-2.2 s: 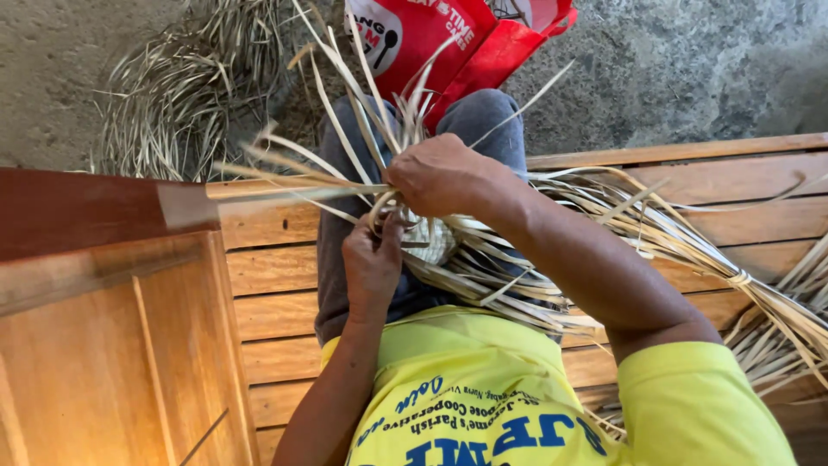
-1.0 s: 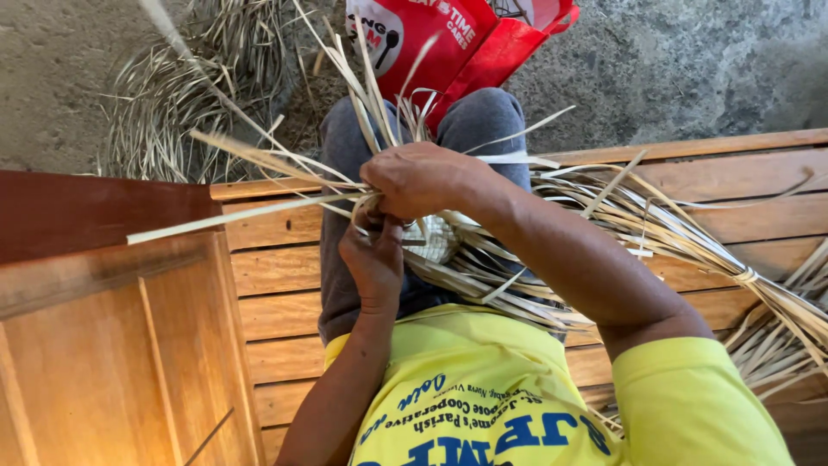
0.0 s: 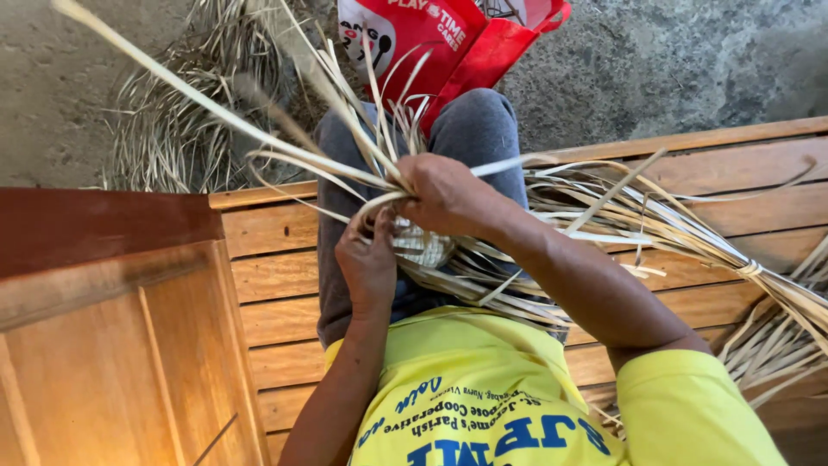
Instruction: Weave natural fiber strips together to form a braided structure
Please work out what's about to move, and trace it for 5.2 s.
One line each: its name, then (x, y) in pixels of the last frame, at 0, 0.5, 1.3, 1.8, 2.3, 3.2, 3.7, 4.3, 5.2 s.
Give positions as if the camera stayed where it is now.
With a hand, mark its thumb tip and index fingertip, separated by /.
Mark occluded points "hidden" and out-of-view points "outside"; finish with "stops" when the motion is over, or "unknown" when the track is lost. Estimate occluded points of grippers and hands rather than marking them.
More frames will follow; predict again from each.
left hand: (387, 208)/(383, 208) (390, 217)/(366, 198) (391, 205)/(388, 211) (226, 195)/(171, 206) (386, 227)/(373, 218) (402, 238)/(401, 228) (424, 242)/(408, 211) (392, 235)/(387, 222) (369, 228)/(362, 216)
right hand: (396, 213)/(399, 196) (401, 217)/(397, 209) (410, 270)/(407, 215) (435, 280)/(412, 243) (408, 264)/(408, 245) (408, 229)/(412, 226) (420, 234)/(443, 234) (395, 265)/(391, 260) (389, 210)/(383, 207)

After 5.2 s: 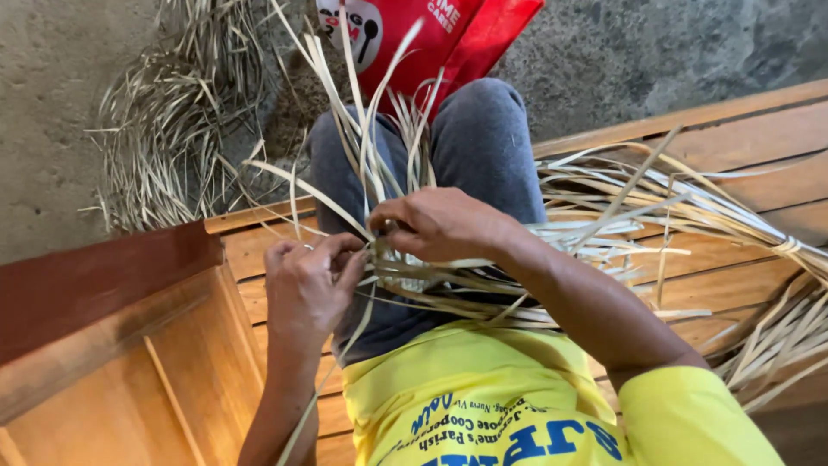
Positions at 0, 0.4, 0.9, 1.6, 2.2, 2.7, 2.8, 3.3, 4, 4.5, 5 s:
woven fiber piece with loose strip ends: (404, 265) (403, 268) (405, 274) (396, 268) (393, 266) (405, 262) (410, 260) (457, 275) (444, 275) (446, 274) (463, 272)
single long fiber strip: hidden hidden hidden hidden hidden hidden hidden hidden (711, 383) outside (600, 90)
left hand: (367, 257)/(358, 245) (351, 249)/(353, 238) (368, 255)/(362, 250) (340, 243)/(347, 250) (357, 247)/(352, 249) (365, 248)/(348, 244) (372, 248)/(345, 232) (474, 272)/(460, 223) (511, 292)/(488, 238) (502, 297)/(502, 245) (517, 256)/(524, 242)
right hand: (386, 239)/(380, 233) (371, 252)/(372, 253) (373, 251)/(369, 252) (361, 266)/(350, 262) (374, 306)/(351, 286) (415, 284)/(413, 273) (421, 288)/(418, 278) (541, 274)/(542, 288) (652, 303)/(657, 294) outside (621, 319)/(590, 292)

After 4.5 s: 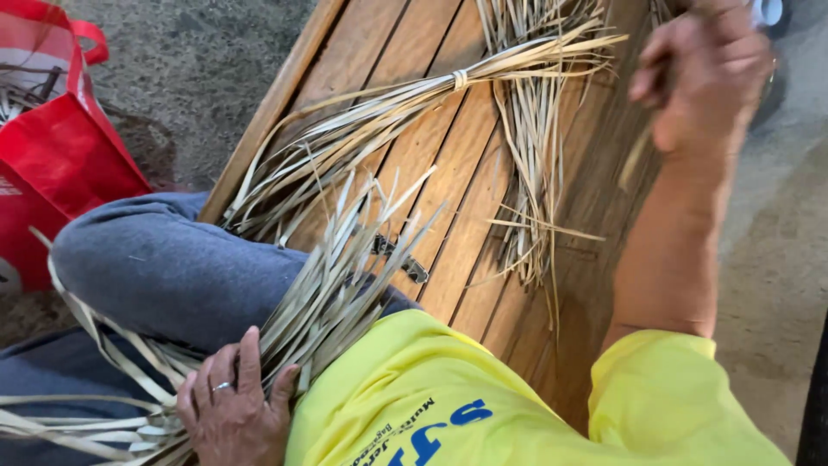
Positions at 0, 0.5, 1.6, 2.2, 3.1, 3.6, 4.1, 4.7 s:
woven fiber piece with loose strip ends: (226, 408) (196, 425) (171, 456) (184, 427) (202, 439) (202, 450) (193, 456) (193, 452)
single long fiber strip: (647, 136) (100, 192) (192, 369) outside outside hidden hidden hidden
left hand: (295, 365)/(249, 330) (226, 362)/(226, 338) outside/(98, 452) outside outside outside outside outside
right hand: (673, 20)/(671, 8) (328, 334)/(283, 343) (97, 458)/(143, 462) (127, 440)/(135, 434) (150, 440)/(157, 428) (112, 334)/(113, 326) outside outside

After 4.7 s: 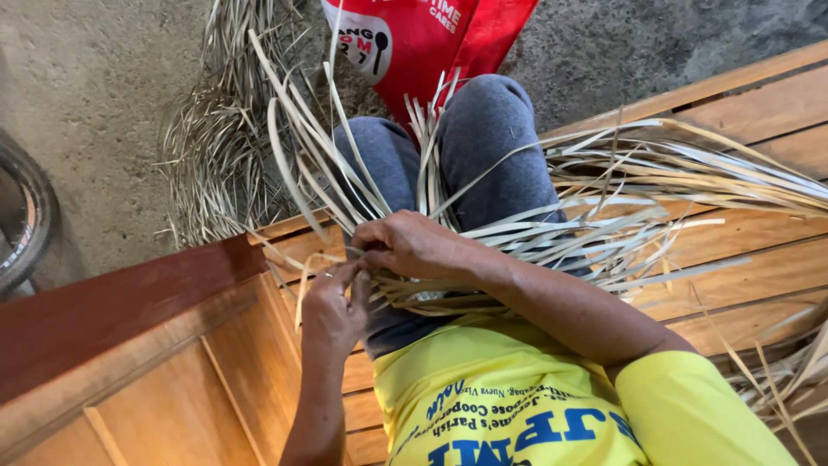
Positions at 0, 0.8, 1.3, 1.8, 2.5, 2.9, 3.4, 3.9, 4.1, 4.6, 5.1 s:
left hand: (365, 275)/(364, 268) (377, 282)/(376, 276) (376, 286)/(376, 287) (368, 289)/(377, 287) (374, 280)/(378, 278) (377, 282)/(379, 280) (374, 286)/(380, 286) (377, 285)/(373, 284) (382, 284)/(376, 289) (376, 285)/(374, 287) (377, 279)/(385, 279)
right hand: (359, 262)/(359, 258) (401, 316)/(404, 311) (388, 329)/(400, 326) (362, 280)/(367, 275) (380, 273)/(393, 279) (396, 289)/(419, 290) (394, 300)/(410, 297) (368, 283)/(372, 293) (367, 275)/(389, 280) (367, 254)/(399, 252) (380, 271)/(380, 257)

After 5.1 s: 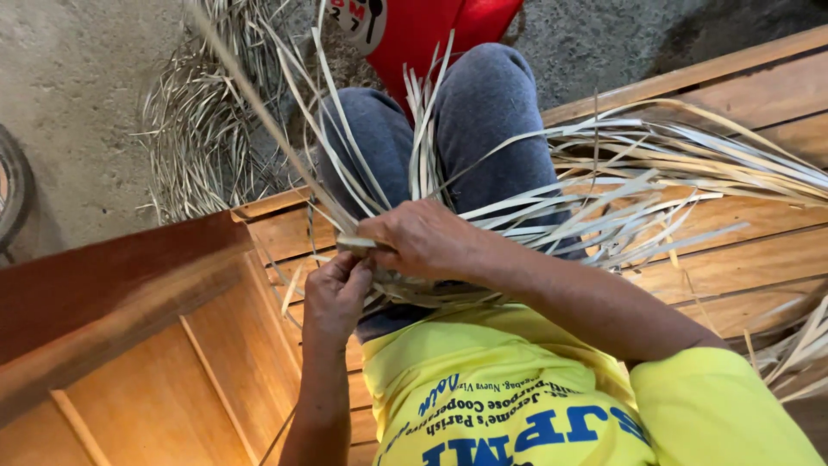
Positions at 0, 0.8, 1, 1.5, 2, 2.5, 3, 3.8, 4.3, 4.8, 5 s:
left hand: (368, 263)/(376, 264) (378, 261)/(378, 265) (379, 257)/(375, 270) (381, 261)/(383, 263) (381, 257)/(383, 262) (381, 255)/(380, 261) (374, 248)/(379, 257) (387, 253)/(386, 251) (382, 252)/(377, 261) (375, 239)/(376, 240) (372, 239)/(372, 233)
right hand: (371, 256)/(371, 241) (400, 276)/(417, 260) (399, 272)/(414, 263) (391, 274)/(422, 272) (389, 260)/(404, 269) (372, 234)/(396, 244) (386, 261)/(403, 247) (399, 262)/(428, 260) (381, 239)/(400, 255) (399, 240)/(409, 229) (405, 261)/(417, 255)

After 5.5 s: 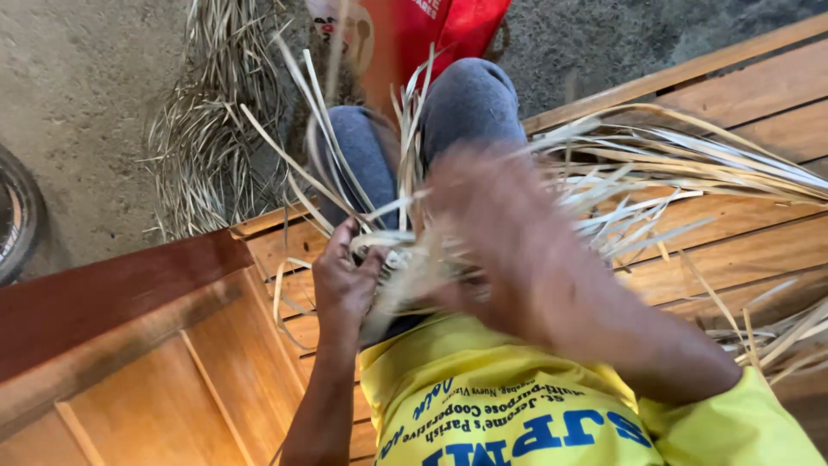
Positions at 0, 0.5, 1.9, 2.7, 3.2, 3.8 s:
left hand: (381, 245)/(357, 217) (370, 239)/(362, 218) (378, 270)/(355, 247) (366, 312)/(376, 308) (396, 287)/(381, 281) (399, 274)/(388, 263)
right hand: (417, 287)/(432, 227) (409, 299)/(375, 244) (438, 300)/(408, 265) (455, 283)/(417, 241) (436, 275)/(412, 240) (440, 248)/(423, 248)

